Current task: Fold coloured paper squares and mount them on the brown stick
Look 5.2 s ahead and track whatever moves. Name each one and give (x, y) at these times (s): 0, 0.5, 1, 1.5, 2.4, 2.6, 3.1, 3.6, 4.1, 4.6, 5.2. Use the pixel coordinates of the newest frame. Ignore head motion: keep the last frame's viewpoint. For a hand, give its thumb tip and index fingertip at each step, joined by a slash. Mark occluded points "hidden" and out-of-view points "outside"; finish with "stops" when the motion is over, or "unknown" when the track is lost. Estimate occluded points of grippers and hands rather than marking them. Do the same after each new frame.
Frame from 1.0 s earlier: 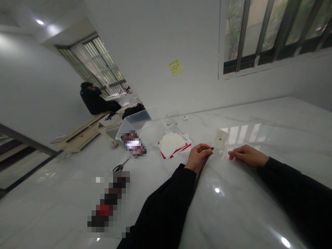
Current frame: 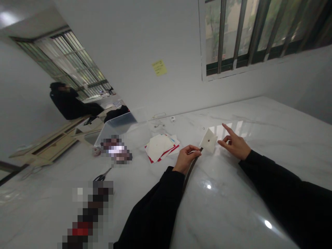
brown stick: (187, 177) (186, 177) (186, 179) (187, 182) (208, 198) (210, 204) (208, 203) (209, 204) (203, 203) (210, 193) (210, 193)
creased white paper square: (209, 141) (207, 139) (207, 140) (211, 144) (204, 142) (201, 146) (198, 148) (201, 149) (202, 149) (204, 146) (201, 149)
small metal pin: (209, 140) (207, 139) (207, 139) (211, 145) (204, 141) (202, 146) (199, 148) (201, 149) (203, 148) (205, 146) (201, 149)
left hand: (201, 152)/(198, 151) (200, 151)/(197, 150) (199, 151)/(197, 150) (203, 157)/(201, 154) (203, 154)/(201, 147) (198, 150)/(200, 145) (198, 149)/(200, 147) (201, 150)/(203, 147) (200, 151)/(200, 147) (194, 145)/(194, 142) (201, 150)/(200, 147)
right hand: (218, 142)/(218, 136) (219, 140)/(220, 136) (215, 147)/(219, 152) (219, 141)/(222, 147) (202, 173)/(206, 179) (203, 181)/(209, 186) (202, 167)/(204, 170) (205, 155)/(204, 155) (206, 154)/(207, 154) (210, 149)/(210, 150) (212, 145)/(214, 138)

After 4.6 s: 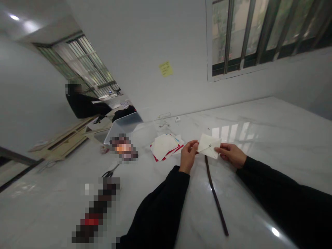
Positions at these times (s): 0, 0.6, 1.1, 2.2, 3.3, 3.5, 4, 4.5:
creased white paper square: (209, 146) (206, 149) (206, 152) (198, 146) (198, 142) (201, 146) (205, 147) (205, 143)
left hand: (198, 145)/(198, 142) (205, 149)/(204, 146) (209, 151)/(208, 149) (196, 145)/(196, 146) (191, 143)/(191, 142) (197, 148)/(193, 143) (201, 150)/(194, 150) (201, 150)/(198, 151)
right hand: (214, 149)/(215, 150) (217, 145)/(219, 138) (212, 154)/(211, 150) (215, 155)/(216, 156) (217, 138)/(214, 137) (212, 143)/(212, 133) (213, 147)/(214, 137) (212, 148)/(213, 147)

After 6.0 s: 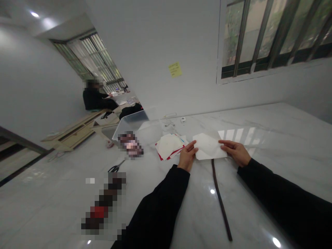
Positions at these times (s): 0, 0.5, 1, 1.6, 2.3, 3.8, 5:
creased white paper square: (209, 147) (212, 154) (170, 142) (166, 138) (209, 149) (255, 131) (256, 130)
stack of coloured paper squares: (170, 147) (170, 147) (170, 147) (168, 141) (213, 157) (256, 137) (260, 136)
left hand: (199, 149)/(196, 142) (203, 148)/(204, 144) (185, 146)/(179, 138) (172, 144)/(171, 137) (207, 150)/(201, 143) (149, 143)/(136, 136) (193, 151)/(197, 147)
right hand: (221, 147)/(219, 142) (220, 149)/(218, 145) (219, 149)/(216, 148) (219, 149)/(215, 149) (216, 152)/(215, 149) (261, 136)/(271, 128) (247, 139)/(248, 136)

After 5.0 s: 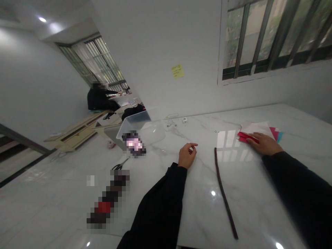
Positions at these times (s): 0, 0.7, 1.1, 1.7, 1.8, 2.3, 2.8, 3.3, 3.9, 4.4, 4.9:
creased white paper square: (257, 129) (236, 130) (209, 141) (211, 151) (211, 151) (212, 148) (212, 149) (211, 154) (216, 153) stops
left hand: (195, 150)/(198, 146) (204, 150)/(205, 146) (208, 150)/(207, 152) (204, 148)/(205, 147) (205, 149)/(206, 148) (205, 149)/(202, 151) (201, 147)/(200, 149) (204, 149)/(202, 155) (212, 149)/(211, 153) (210, 148)/(209, 151) (212, 151)/(210, 153)
right hand: (248, 138)/(249, 136) (245, 132)/(244, 131) (213, 155)/(209, 154) (218, 148)/(220, 137) (218, 149)/(216, 144) (219, 147)/(218, 143) (223, 144)/(219, 147) (218, 151)/(216, 153) (218, 147)/(216, 149) (216, 148)/(215, 151) (217, 150)/(216, 153)

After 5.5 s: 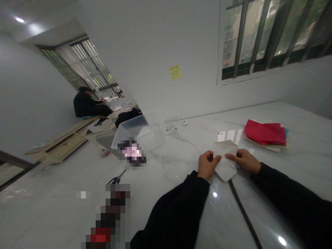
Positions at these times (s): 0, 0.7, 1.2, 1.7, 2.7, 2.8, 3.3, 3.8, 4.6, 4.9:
creased white paper square: (225, 160) (225, 162) (226, 164) (232, 149) (225, 155) (225, 155) (227, 150) (225, 157) stops
left hand: (223, 156)/(218, 158) (223, 156)/(218, 159) (224, 157)/(218, 160) (223, 162)/(222, 146) (221, 156)/(212, 145) (222, 157)/(212, 144) (223, 156)/(216, 149) (222, 157)/(218, 153) stops
right hand: (226, 155)/(224, 158) (226, 156)/(225, 160) (226, 157)/(226, 161) (233, 147)/(232, 151) (227, 155)/(230, 161) (227, 155)/(232, 162) (226, 157)/(234, 166) (232, 148)/(226, 154) (226, 154)/(227, 160) (226, 156)/(226, 160)

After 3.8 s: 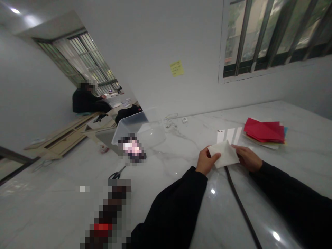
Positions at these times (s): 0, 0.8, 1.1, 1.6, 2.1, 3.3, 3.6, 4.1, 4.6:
creased white paper square: (224, 154) (222, 154) (223, 154) (224, 153) (224, 154) (211, 146) (211, 146) (213, 148) (214, 149)
left hand: (221, 154)/(217, 149) (221, 152)/(218, 148) (222, 152)/(219, 149) (220, 151)/(219, 153) (221, 152)/(220, 156) (211, 146)/(211, 147) (211, 147)/(211, 147) stops
right hand: (232, 145)/(225, 151) (225, 151)/(226, 157) (225, 153)/(225, 157) (225, 152)/(225, 156) (225, 153)/(225, 156) (227, 147)/(222, 153) (225, 135)/(225, 132) (222, 130)/(221, 131) unknown

